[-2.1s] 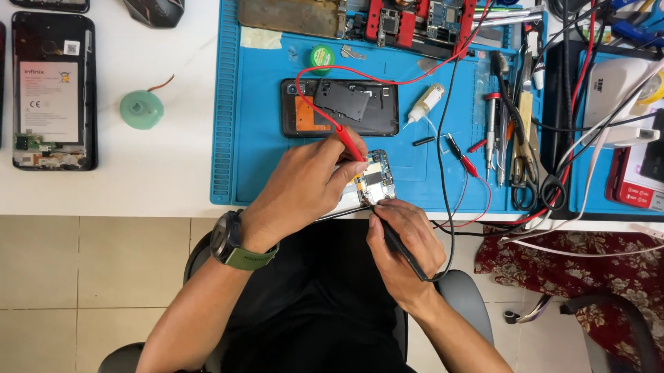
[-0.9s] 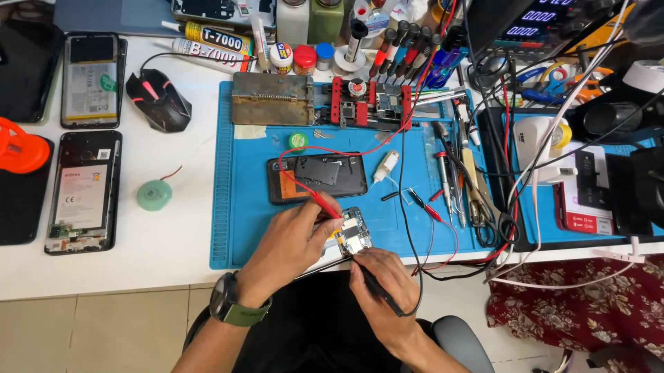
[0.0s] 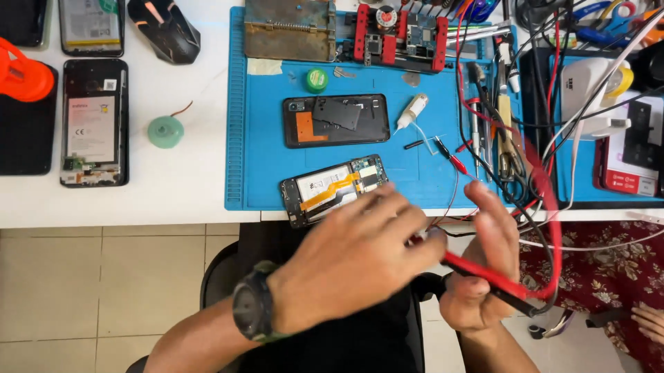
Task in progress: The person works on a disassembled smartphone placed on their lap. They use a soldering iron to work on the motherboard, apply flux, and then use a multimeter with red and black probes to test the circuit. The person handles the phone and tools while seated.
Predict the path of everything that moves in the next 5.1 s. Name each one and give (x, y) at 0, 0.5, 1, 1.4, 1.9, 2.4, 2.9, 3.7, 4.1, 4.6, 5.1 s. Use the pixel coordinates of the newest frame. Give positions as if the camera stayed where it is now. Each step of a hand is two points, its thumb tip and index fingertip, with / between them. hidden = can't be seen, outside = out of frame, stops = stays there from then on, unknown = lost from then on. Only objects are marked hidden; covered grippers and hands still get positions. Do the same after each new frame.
opened smartphone with orange flex cable: (334, 191) (341, 195) (359, 239) (327, 264) (334, 259) (333, 260) (335, 261) (333, 265) (331, 268) (328, 269) (333, 266)
red multimeter probe: (479, 271) (656, 336) hidden hidden hidden hidden hidden hidden hidden hidden hidden
black multimeter probe: (500, 294) (654, 344) hidden hidden hidden hidden hidden hidden hidden hidden hidden
red alligator clip lead: (458, 164) (458, 164) (458, 164) (463, 165) (463, 121) (457, 107) (458, 104) (459, 151) (475, 135) (479, 103) (485, 105)
black alligator clip lead: (443, 149) (443, 149) (443, 149) (443, 149) (443, 149) (443, 149) (443, 149) (444, 144) (456, 128) (461, 106) (467, 110)
left hand: (429, 246)/(430, 240) (336, 220)/(317, 163) (368, 260)/(353, 215) (342, 279)/(331, 233) (349, 277)/(337, 231) (349, 277)/(337, 232) (350, 279)/(338, 233) stops
right hand: (484, 283)/(483, 217) outside (495, 233)/(501, 218) (465, 169)/(472, 164) (466, 126)/(464, 117) (458, 107)/(457, 102) (459, 105)/(459, 100) (446, 152)/(452, 139) (456, 135)/(467, 136) (463, 110)/(475, 111) (465, 115)/(466, 108)

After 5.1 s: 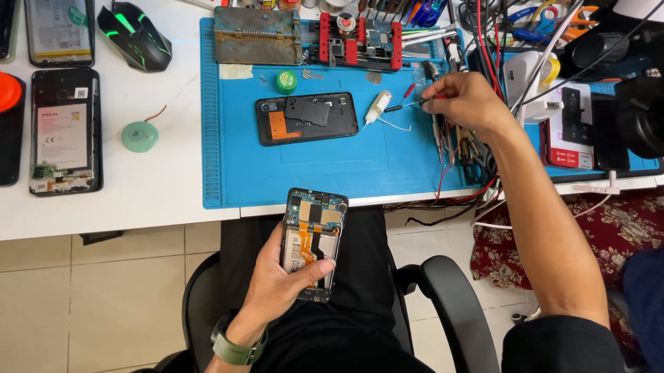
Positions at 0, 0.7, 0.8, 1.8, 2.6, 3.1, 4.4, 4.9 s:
opened smartphone with orange flex cable: (312, 245) (312, 246) (312, 245) (329, 225) (332, 230) (339, 235) (327, 226) (342, 233)
red alligator clip lead: (440, 95) (425, 91) (425, 91) hidden (373, 230) (368, 229) (355, 213) (370, 223)
black alligator clip lead: (425, 102) hidden hidden (354, 235) (352, 242) (358, 251) (346, 243) (386, 206)
left hand: (331, 262)/(318, 222) (331, 262)/(317, 222) (330, 262)/(317, 222) (331, 233)/(328, 205) (336, 237)/(331, 209) (344, 244)/(339, 219) (327, 235)/(327, 209) (340, 242)/(341, 212)
right hand: (424, 106)/(424, 100) (424, 99)/(428, 101) (426, 94)/(430, 100) (356, 243)/(357, 230) (367, 237)/(383, 224) (363, 236)/(376, 225) (345, 248)/(348, 241) (386, 212)/(387, 201)

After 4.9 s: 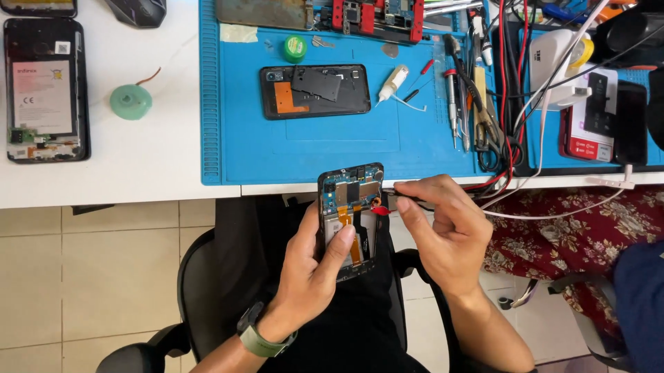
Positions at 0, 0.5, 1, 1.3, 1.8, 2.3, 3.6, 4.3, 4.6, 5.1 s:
opened smartphone with orange flex cable: (351, 220) (354, 223) (359, 220) (360, 220) (364, 219) (371, 218) (373, 223) (371, 222) (371, 222) (404, 187)
red alligator clip lead: (381, 210) (385, 221) (387, 222) (389, 222) (391, 222) (398, 217) (401, 219) (400, 217) (399, 217) (438, 188)
black alligator clip lead: (400, 194) (401, 203) (405, 204) (407, 203) (410, 204) (415, 200) (424, 206) (426, 202) (428, 201) (468, 172)
left hand: (348, 230)/(349, 197) (315, 216)/(346, 194) (337, 213)/(351, 210) (338, 212)/(350, 206) (341, 212)/(354, 205) (343, 210)/(353, 229) (354, 199)/(361, 214) (353, 199)/(363, 199) (353, 198)/(359, 212) (399, 198)/(375, 164)
right hand: (399, 200)/(401, 188) (389, 204)/(393, 191) (393, 207)/(394, 194) (395, 205)/(396, 194) (398, 207)/(400, 196) (405, 202)/(409, 188) (405, 206)/(407, 194) (409, 200)/(408, 189) (412, 199)/(408, 190) (448, 169)/(452, 157)

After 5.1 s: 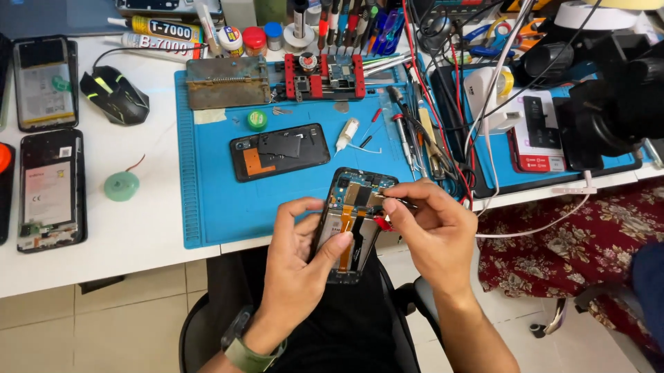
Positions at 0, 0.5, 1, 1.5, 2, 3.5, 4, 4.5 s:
opened smartphone with orange flex cable: (352, 225) (359, 212) (367, 215) (373, 219) (377, 222) (364, 311) (371, 305) (362, 301)
red alligator clip lead: (382, 222) (389, 220) (390, 228) (393, 232) (396, 235) hidden hidden hidden
black alligator clip lead: (403, 204) (412, 203) (418, 216) (423, 223) (427, 228) hidden hidden hidden
left hand: (347, 235)/(325, 208) (347, 228)/(327, 214) (348, 230)/(338, 219) (348, 232)/(341, 223) (351, 236)/(342, 229) (293, 331)/(294, 324) (288, 322)/(298, 313) (269, 308)/(296, 287)
right hand: (388, 203)/(390, 192) (400, 202)/(406, 195) (404, 213)/(411, 205) (407, 219)/(415, 213) (410, 223)/(420, 216) (408, 332)/(425, 315) (424, 323)/(440, 302) (425, 313)/(444, 292)

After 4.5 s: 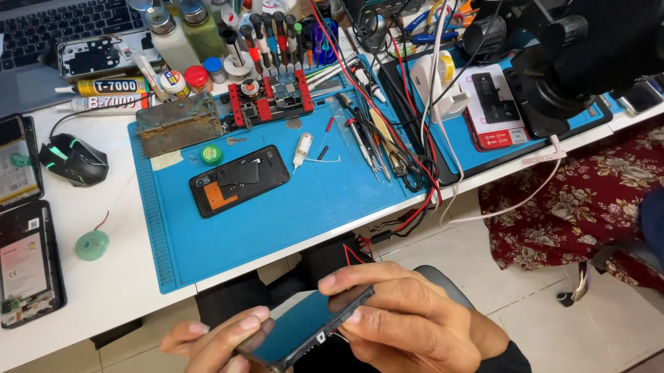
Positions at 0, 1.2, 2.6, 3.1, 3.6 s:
opened smartphone with orange flex cable: (303, 326) (276, 260) (279, 262) (276, 267) (267, 250)
red alligator clip lead: hidden (304, 267) (309, 267) (310, 267) (300, 246)
left hand: (223, 347)/(253, 319) (254, 283)/(230, 298) (258, 283)/(231, 299) (261, 285)/(193, 303) (253, 275)/(207, 275)
right hand: (348, 333)/(355, 311) (306, 260)/(310, 247) (313, 263)/(317, 248) (313, 263)/(318, 249) (329, 227)/(332, 212)

